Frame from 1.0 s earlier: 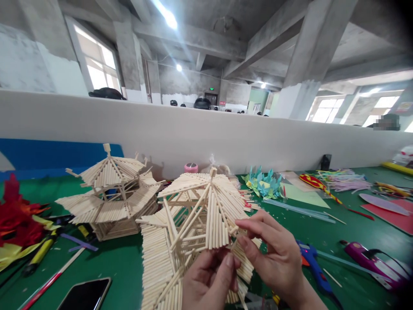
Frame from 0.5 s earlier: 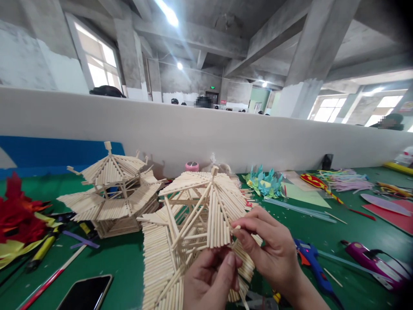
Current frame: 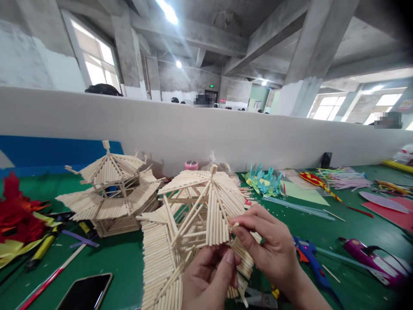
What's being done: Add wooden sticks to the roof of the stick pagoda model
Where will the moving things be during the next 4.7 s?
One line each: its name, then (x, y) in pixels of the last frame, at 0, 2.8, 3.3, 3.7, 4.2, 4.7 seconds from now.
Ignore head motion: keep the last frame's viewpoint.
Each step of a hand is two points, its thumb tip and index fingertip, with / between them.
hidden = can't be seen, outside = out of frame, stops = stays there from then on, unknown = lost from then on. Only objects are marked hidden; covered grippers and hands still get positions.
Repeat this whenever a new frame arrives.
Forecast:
right hand: (236, 231)/(229, 225) (241, 234)/(234, 223) (279, 284)/(282, 285) outside outside outside

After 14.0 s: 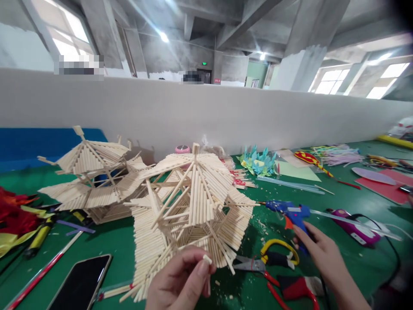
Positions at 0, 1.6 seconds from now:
blue hot glue gun: (295, 213) (297, 228)
right hand: (294, 228)/(296, 225) (229, 246)/(223, 241)

